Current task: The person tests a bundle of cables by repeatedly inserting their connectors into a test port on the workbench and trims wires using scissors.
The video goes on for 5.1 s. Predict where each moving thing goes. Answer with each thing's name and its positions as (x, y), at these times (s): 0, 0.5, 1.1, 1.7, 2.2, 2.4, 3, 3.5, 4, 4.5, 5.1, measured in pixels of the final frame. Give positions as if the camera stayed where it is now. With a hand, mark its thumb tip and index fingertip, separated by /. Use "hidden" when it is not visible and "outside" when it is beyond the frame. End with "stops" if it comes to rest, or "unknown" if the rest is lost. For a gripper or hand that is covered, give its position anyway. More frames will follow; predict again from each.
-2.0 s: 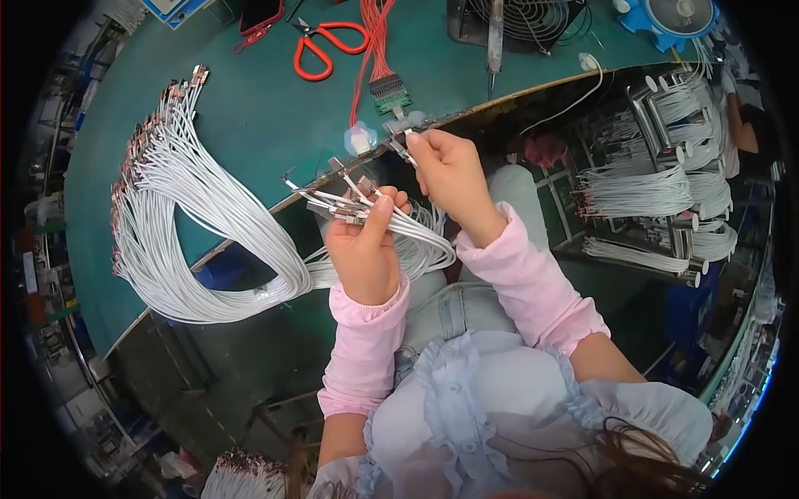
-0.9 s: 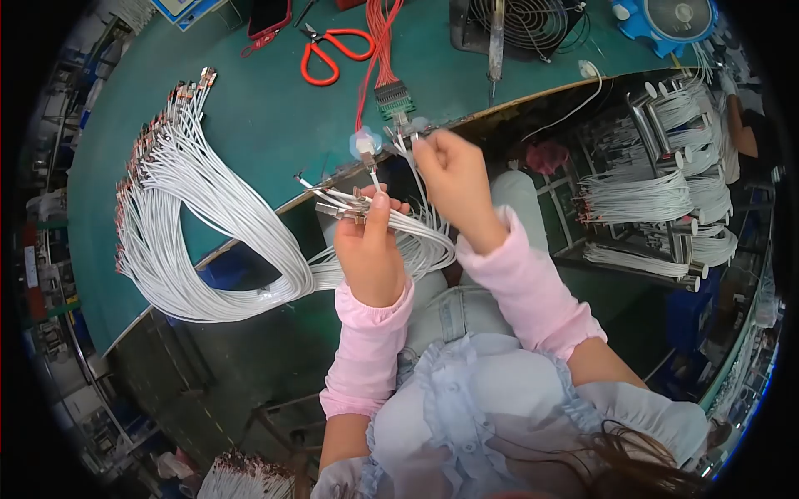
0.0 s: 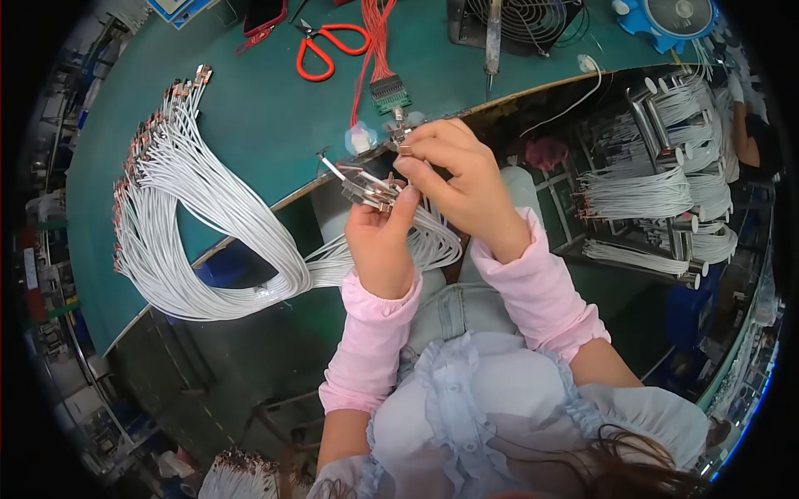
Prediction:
red-handled scissors: (325, 46) (325, 46) (325, 46) (325, 46) (325, 46) (325, 46) (325, 46) (325, 46) (325, 46) (344, 32) (310, 145)
small bunch of white cables: (399, 208) (396, 214) (377, 233) (368, 223) (390, 207) (394, 211) (392, 211) (380, 219) (371, 223) (365, 226) (379, 230)
left hand: (402, 191)/(391, 182) (389, 195)/(385, 182) (365, 212)/(366, 199) (352, 186)/(354, 165) (385, 192)/(376, 170) (390, 195)/(381, 173) (383, 189)/(376, 170) (365, 192)/(366, 174) (357, 200)/(357, 180) (357, 212)/(357, 190) (361, 208)/(361, 188)
right hand: (420, 135)/(427, 135) (414, 126)/(416, 147) (453, 169)/(456, 163) (424, 146)/(426, 172) (414, 134)/(417, 162) (411, 131)/(413, 158) (416, 128)/(415, 145) (412, 141)/(414, 162) (408, 133)/(407, 154) (302, 49)/(303, 35) (294, 177)/(278, 92)

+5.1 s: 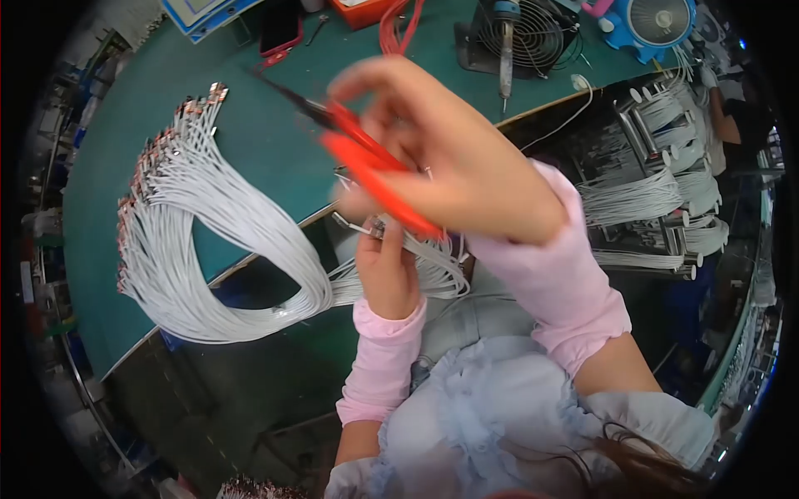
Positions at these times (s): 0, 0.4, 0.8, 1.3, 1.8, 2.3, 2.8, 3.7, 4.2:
red-handled scissors: (368, 156) (501, 222) (495, 205) (494, 203) (496, 204) (469, 193) (314, 99) stops
small bunch of white cables: (409, 242) (419, 221) (419, 213) (414, 217) (410, 221) (406, 225) (410, 244) (409, 245) (335, 297)
left hand: (393, 221)/(390, 203) (410, 200)/(406, 184) (412, 197)/(409, 180) unknown
right hand: (367, 181)/(350, 104) (497, 188)/(471, 207) (484, 171)/(468, 198) (482, 169)/(462, 198) (482, 168)/(461, 197) (428, 167)/(429, 165) (355, 142)/(357, 118) (483, 169)/(481, 180) (439, 261)/(440, 256)

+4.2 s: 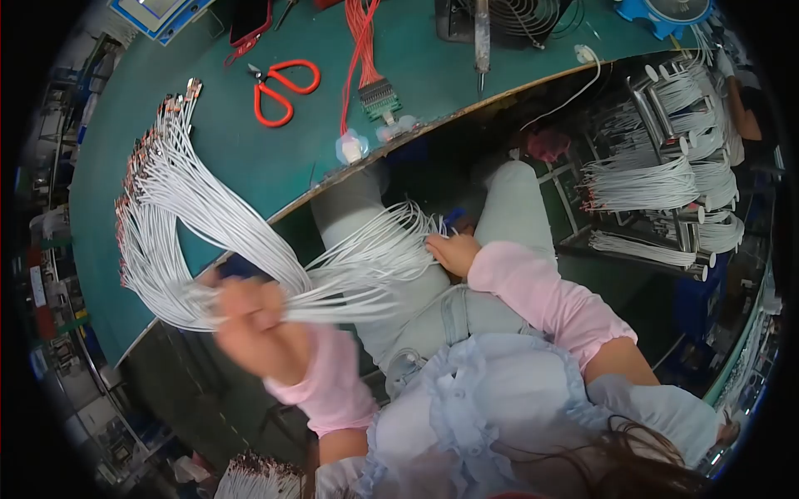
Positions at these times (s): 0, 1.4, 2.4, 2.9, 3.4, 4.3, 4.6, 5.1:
small bunch of white cables: (287, 306) (394, 218) (388, 219) (384, 216) (379, 211) (395, 223) (384, 219) (391, 229)
left hand: (230, 294)/(216, 272) (397, 203)/(383, 188) (386, 202)/(373, 183) (372, 200)/(364, 187) (369, 197)/(361, 183) (391, 209)/(377, 189) (376, 207)/(375, 196) (388, 213)/(389, 203)
right hand: (427, 248)/(429, 242) (409, 161)/(414, 152) (407, 137)/(407, 153) (408, 131)/(409, 147) (405, 148)/(408, 167) (413, 160)/(412, 163) (412, 127)/(406, 144) (404, 126)/(407, 146)

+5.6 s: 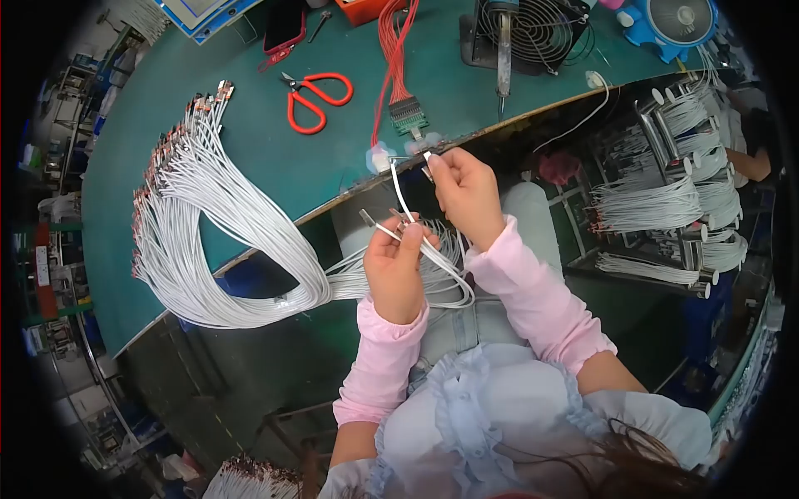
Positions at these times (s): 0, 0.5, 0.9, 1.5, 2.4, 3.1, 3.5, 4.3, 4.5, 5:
small bunch of white cables: (418, 243) (417, 244) (423, 251) (385, 251) (408, 227) (411, 226) (401, 225) (413, 211) (409, 216) (359, 252)
left hand: (413, 228)/(412, 218) (413, 225)/(414, 214) (422, 235)/(426, 223) (363, 223)/(370, 207) (399, 209)/(396, 194) (405, 204)/(406, 189) (394, 207)/(393, 184) (432, 181)/(434, 176) (420, 183)/(422, 181) (351, 231)/(355, 223)
right hand: (429, 161)/(434, 178) (429, 157)/(432, 175) (438, 150)/(440, 157) (431, 147)/(431, 165) (430, 158)/(430, 176) (439, 166)/(444, 167) (430, 151)/(435, 175) (432, 153)/(420, 170) (442, 149)/(427, 167) (427, 204)/(440, 211)

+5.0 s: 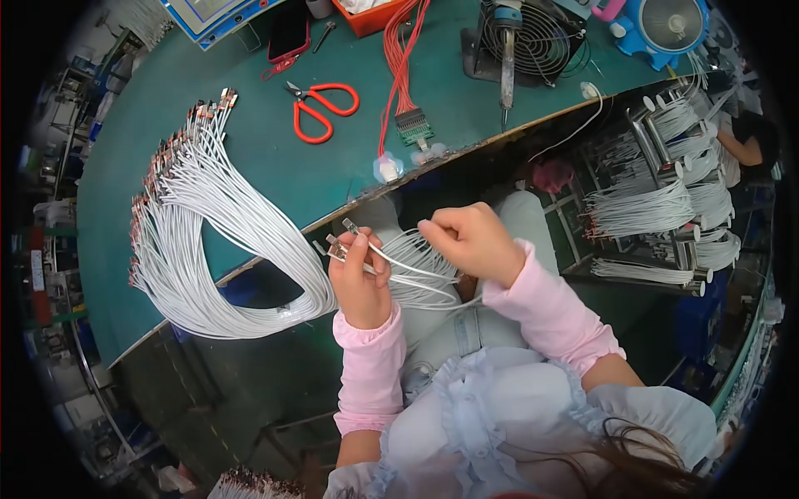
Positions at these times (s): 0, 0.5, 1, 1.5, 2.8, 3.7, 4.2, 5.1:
red-handled scissors: (318, 107) (303, 110) (470, 260) (482, 298) (322, 114) stops
small bunch of white cables: (368, 259) (364, 283) (382, 287) (401, 284) (389, 287) (411, 249) (420, 248) (427, 234)
left hand: (360, 238)/(364, 231) (358, 268)/(362, 263) (399, 270)/(403, 260) (423, 265)/(426, 256) (411, 268)/(415, 257) (412, 235)/(404, 209) (427, 240)/(423, 223) (424, 230)/(421, 214)
right hand: (434, 212)/(446, 219) (313, 117)/(314, 96) (451, 268)/(431, 233) (471, 288)/(455, 304) (352, 170)/(347, 134) (434, 165)/(437, 188) (450, 162)/(448, 174) (440, 170)/(442, 190)

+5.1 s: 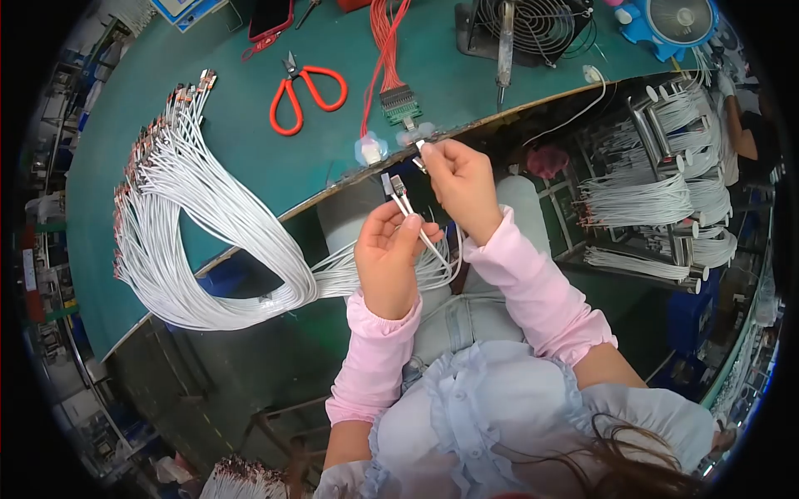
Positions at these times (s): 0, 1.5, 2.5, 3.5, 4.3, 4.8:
left hand: (409, 218)/(406, 200) (405, 224)/(398, 213) (407, 222)/(405, 214) (400, 225)/(400, 219) (288, 240)/(260, 238) (300, 275)/(274, 262)
right hand: (428, 152)/(430, 174) (420, 143)/(424, 172) (423, 139)/(427, 160) (421, 145)/(420, 165) (426, 128)/(410, 158) (409, 221)/(415, 198)

